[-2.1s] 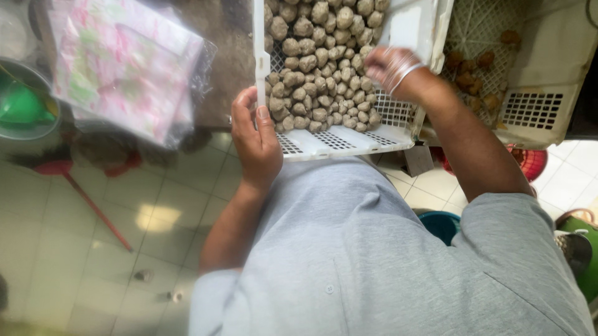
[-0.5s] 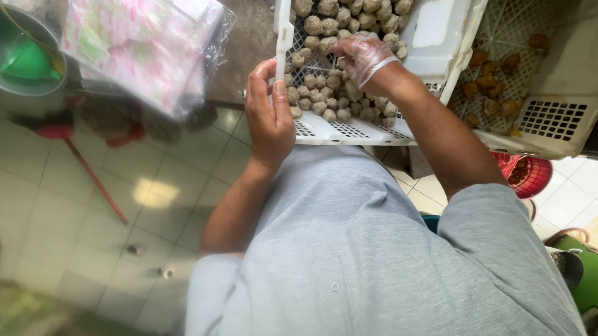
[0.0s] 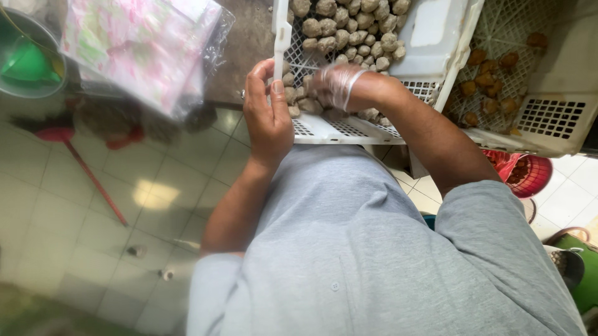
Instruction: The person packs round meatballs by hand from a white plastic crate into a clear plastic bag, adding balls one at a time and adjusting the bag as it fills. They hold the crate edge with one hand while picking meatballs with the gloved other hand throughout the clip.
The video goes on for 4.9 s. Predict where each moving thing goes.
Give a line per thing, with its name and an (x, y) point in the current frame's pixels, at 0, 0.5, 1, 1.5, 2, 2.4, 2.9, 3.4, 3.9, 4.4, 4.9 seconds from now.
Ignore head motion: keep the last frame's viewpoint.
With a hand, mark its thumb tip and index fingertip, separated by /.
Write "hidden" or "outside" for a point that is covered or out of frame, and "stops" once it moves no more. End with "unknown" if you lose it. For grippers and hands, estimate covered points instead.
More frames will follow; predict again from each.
left hand: (276, 82)/(273, 62) (276, 83)/(274, 63) (274, 82)/(273, 63) (274, 83)/(271, 62) (276, 84)/(274, 63) (278, 81)/(277, 61) (299, 84)/(276, 49) (328, 116)/(330, 105) (332, 108)/(328, 101) (327, 93)/(326, 83) (324, 91)/(324, 84)
right hand: (322, 94)/(302, 85) (328, 99)/(315, 86) (361, 90)/(358, 67) (354, 68)/(355, 63) (392, 55)/(384, 45) (384, 33)/(385, 23) (444, 29)/(453, 17) (411, 103)/(415, 98) (389, 59)/(391, 52) (376, 63)/(351, 39) (388, 38)/(376, 13)

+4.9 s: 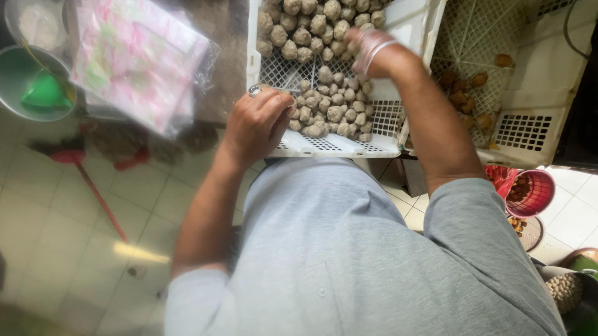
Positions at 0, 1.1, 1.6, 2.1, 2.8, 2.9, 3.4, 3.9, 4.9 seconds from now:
round grey meatball: (325, 75) (317, 77) (289, 46) stops
right hand: (360, 64)/(349, 43) (338, 85)/(338, 70) (358, 20)/(357, 22) (372, 76)/(360, 61) (323, 81)/(331, 54) (322, 83)/(331, 60) (373, 84)/(374, 84) (374, 66)/(374, 54) (369, 79)/(352, 68)

